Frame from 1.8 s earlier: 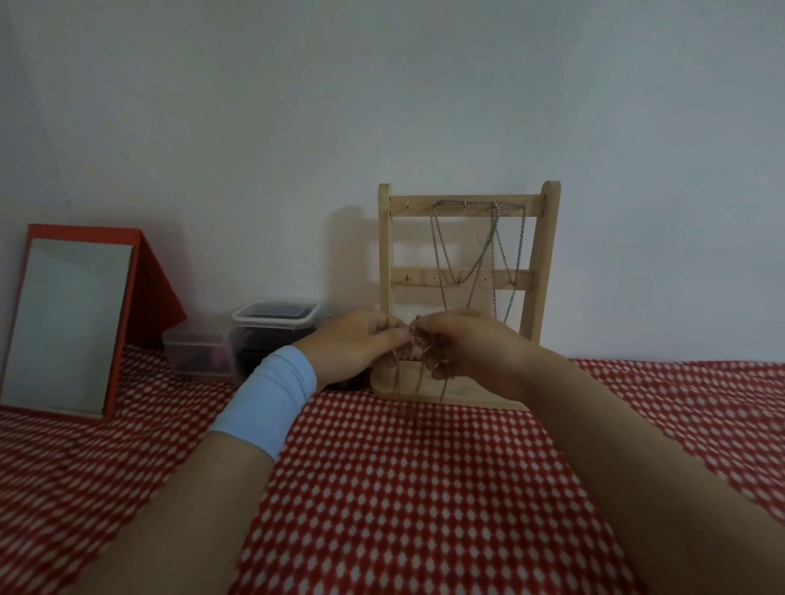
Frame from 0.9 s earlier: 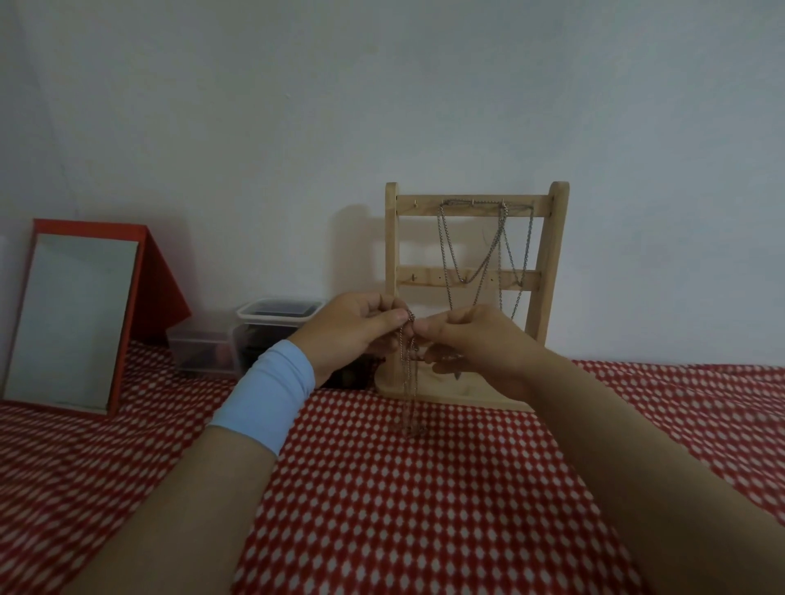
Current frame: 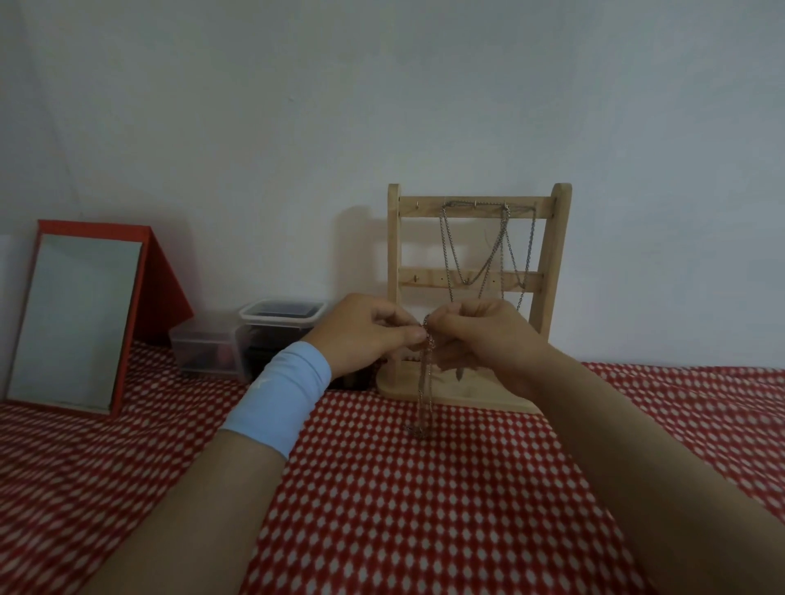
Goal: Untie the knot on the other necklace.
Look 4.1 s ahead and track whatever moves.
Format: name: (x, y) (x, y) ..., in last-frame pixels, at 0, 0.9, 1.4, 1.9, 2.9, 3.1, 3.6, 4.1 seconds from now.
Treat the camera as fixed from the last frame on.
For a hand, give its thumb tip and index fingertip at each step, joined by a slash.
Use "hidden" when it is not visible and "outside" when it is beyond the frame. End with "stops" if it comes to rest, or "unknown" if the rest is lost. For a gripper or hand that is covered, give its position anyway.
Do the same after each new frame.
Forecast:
knotted thin metal chain necklace: (426, 368) (397, 354) (412, 354) (413, 367) (419, 366) (421, 364) (416, 365) (414, 359)
left hand: (425, 330)/(427, 331) (392, 302)/(403, 313) (407, 299)/(411, 319) (411, 328)/(419, 331) (419, 328)/(428, 341) (414, 324)/(422, 336) (414, 315)/(410, 341) (414, 307)/(424, 337)
right hand: (429, 321)/(426, 332) (426, 350)/(422, 333) (419, 326)/(415, 330) (420, 329)/(416, 351) (423, 312)/(434, 333) (418, 326)/(420, 335) (430, 332)/(428, 359) (419, 328)/(430, 355)

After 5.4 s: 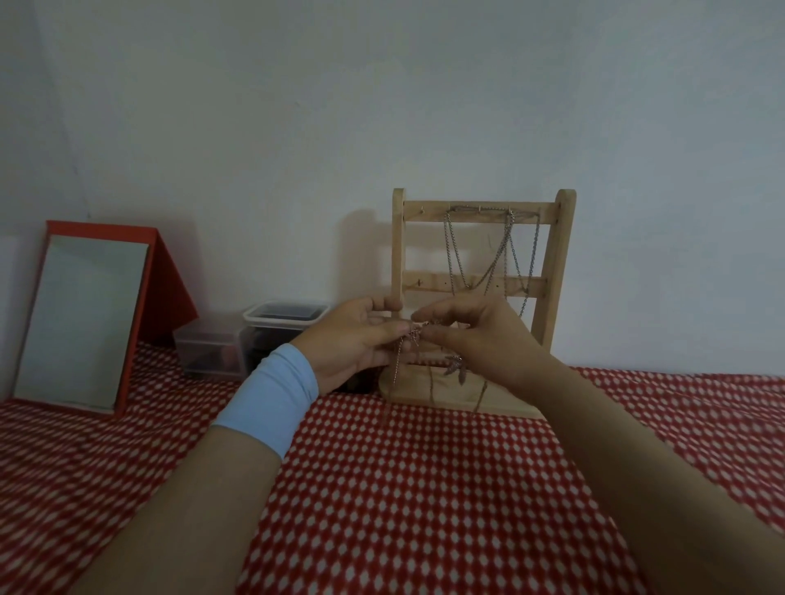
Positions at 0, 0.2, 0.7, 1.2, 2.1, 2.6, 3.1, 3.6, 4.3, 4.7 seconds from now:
knotted thin metal chain necklace: (415, 350) (413, 357) (424, 370) (428, 368) (415, 368) (406, 366) (405, 387) (414, 383) (404, 424) (412, 451)
left hand: (408, 329)/(409, 310) (409, 325)/(410, 306) (413, 350)/(415, 321) (408, 355)/(419, 342) (390, 347)/(401, 358) (387, 364)/(390, 374) (372, 371)/(379, 361) (360, 395)/(376, 397) (363, 367)/(380, 378) (382, 412)/(396, 411)
right hand: (420, 329)/(415, 320) (416, 339)/(416, 343) (417, 345)/(417, 349) (429, 339)/(425, 361) (439, 327)/(431, 344) (459, 300)/(451, 313) (428, 353)/(428, 381) (474, 277)/(481, 299) (459, 359)/(449, 358) (480, 446)/(462, 450)

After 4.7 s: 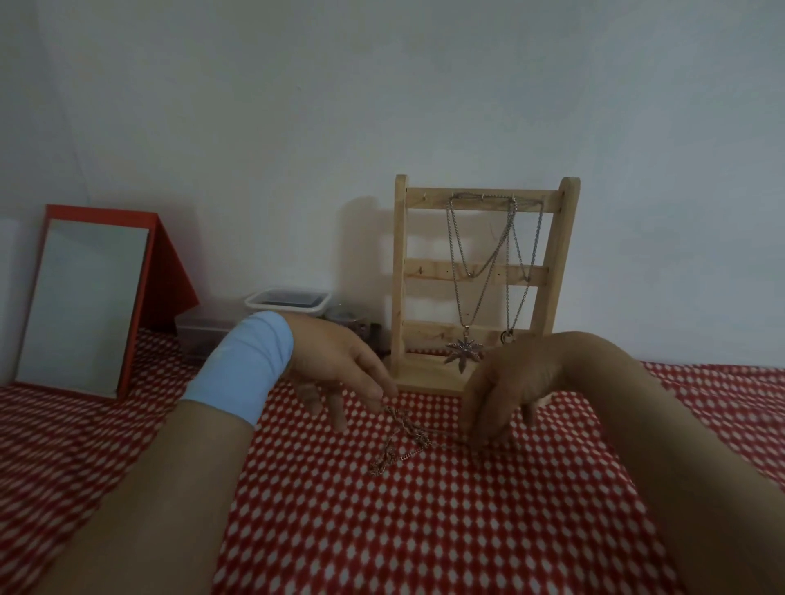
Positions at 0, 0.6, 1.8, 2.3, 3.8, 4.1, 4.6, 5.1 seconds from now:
knotted thin metal chain necklace: (412, 436) (400, 416) (420, 358) (423, 361) (412, 380) (419, 382) (415, 373) (411, 378)
left hand: (383, 398)/(396, 397) (387, 368)/(391, 375) (391, 309)/(385, 323) (408, 316)/(404, 322) (407, 330)/(413, 339) (410, 330)/(415, 344) (410, 318)/(417, 331) (413, 330)/(408, 347)
right hand: (480, 431)/(461, 435) (432, 431)/(434, 435) (418, 334)/(398, 349) (421, 318)/(405, 325) (416, 336)/(417, 336) (419, 335)/(419, 333) (420, 318)/(423, 331) (412, 334)/(420, 341)

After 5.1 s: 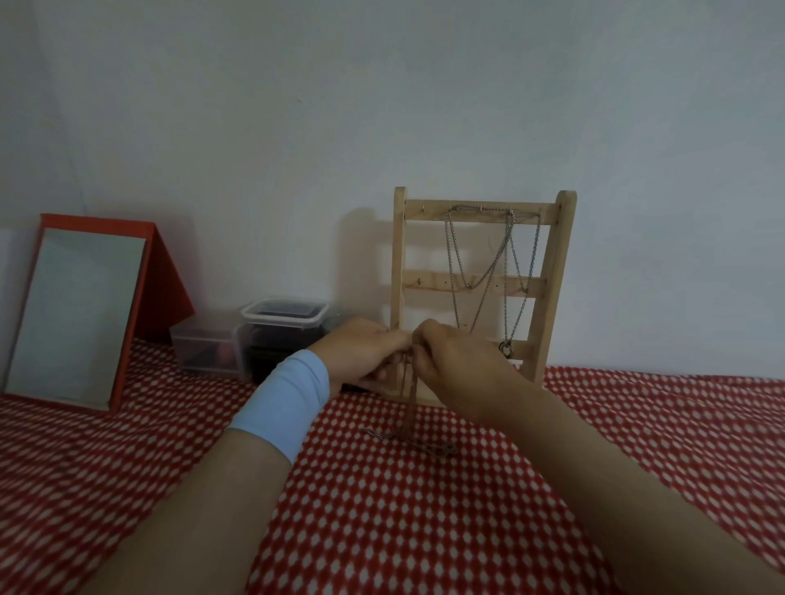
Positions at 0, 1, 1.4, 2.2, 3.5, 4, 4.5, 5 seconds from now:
knotted thin metal chain necklace: (410, 390) (421, 378) (414, 388) (404, 381) (394, 351) (383, 333) (382, 339) (405, 361)
left hand: (412, 341)/(407, 359) (406, 328)/(413, 324) (407, 336)/(413, 327) (404, 333)/(413, 322) (385, 336)/(391, 359) (335, 292)/(331, 310) (369, 283)/(368, 297) (395, 343)/(387, 333)
right hand: (411, 345)/(419, 353) (419, 325)/(415, 340) (412, 334)/(412, 346) (418, 324)/(407, 350) (447, 295)/(467, 319) (446, 345)/(455, 367) (448, 325)/(473, 345) (455, 402)/(466, 409)

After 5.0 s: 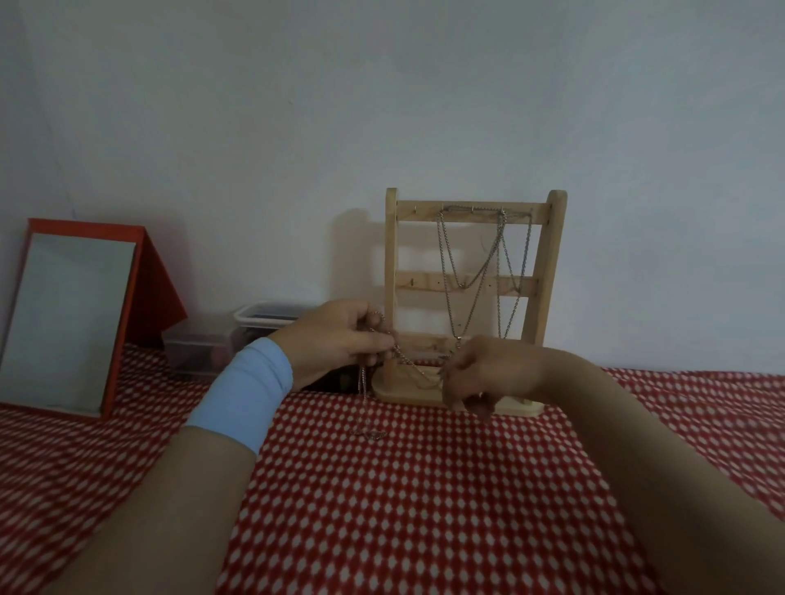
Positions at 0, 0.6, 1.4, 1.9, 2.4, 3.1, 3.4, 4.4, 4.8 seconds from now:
knotted thin metal chain necklace: (399, 362) (396, 368) (398, 373) (401, 347) (407, 359) (409, 376) (401, 380) (409, 384) (411, 392)
left hand: (388, 344)/(380, 334) (396, 345)/(406, 344) (390, 355)/(396, 332) (393, 338)/(402, 345) (401, 349)/(408, 351) (403, 329)/(414, 343) (411, 338)/(414, 349) (411, 337)/(414, 340) (414, 343)/(421, 344)
right hand: (449, 402)/(460, 409) (415, 366)/(396, 371) (400, 370)/(393, 350) (412, 343)/(408, 346) (407, 333)/(410, 347) (417, 330)/(415, 357) (414, 332)/(417, 341) (412, 329)/(411, 343) (413, 348)/(417, 354)

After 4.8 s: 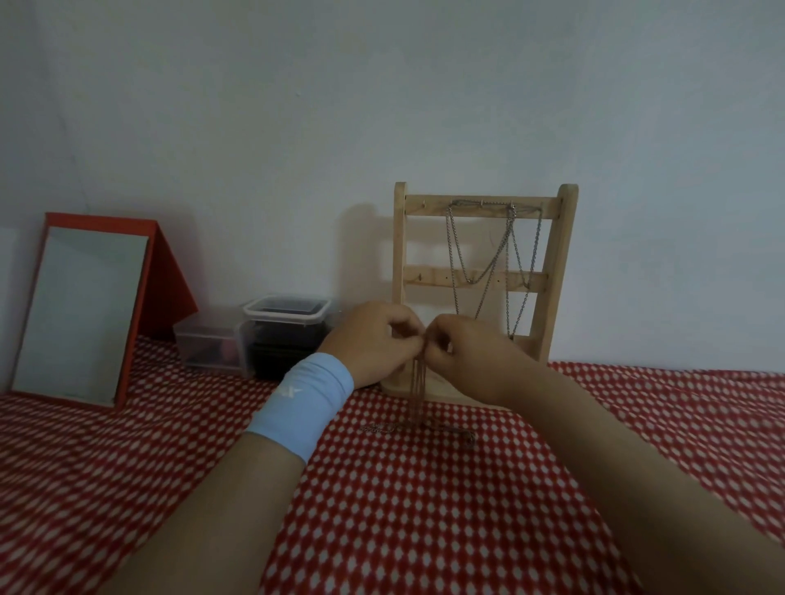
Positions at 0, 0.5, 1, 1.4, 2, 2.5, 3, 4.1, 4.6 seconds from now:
knotted thin metal chain necklace: (418, 386) (422, 383) (446, 361) (438, 368) (424, 369) (433, 375) (427, 382) (433, 371) (437, 369)
left hand: (421, 337)/(428, 339) (431, 340)/(426, 326) (417, 337)/(435, 342) (405, 335)/(407, 361) (412, 348)/(433, 355) (420, 357)/(435, 354) (417, 332)/(429, 332) (384, 289)/(387, 298) (365, 360)/(347, 383)
right hand: (420, 343)/(424, 349) (428, 334)/(424, 339) (447, 318)/(445, 332) (438, 329)/(438, 352) (425, 326)/(423, 347) (432, 323)/(427, 348) (427, 323)/(424, 342) (474, 365)/(455, 357) (445, 352)/(455, 334)

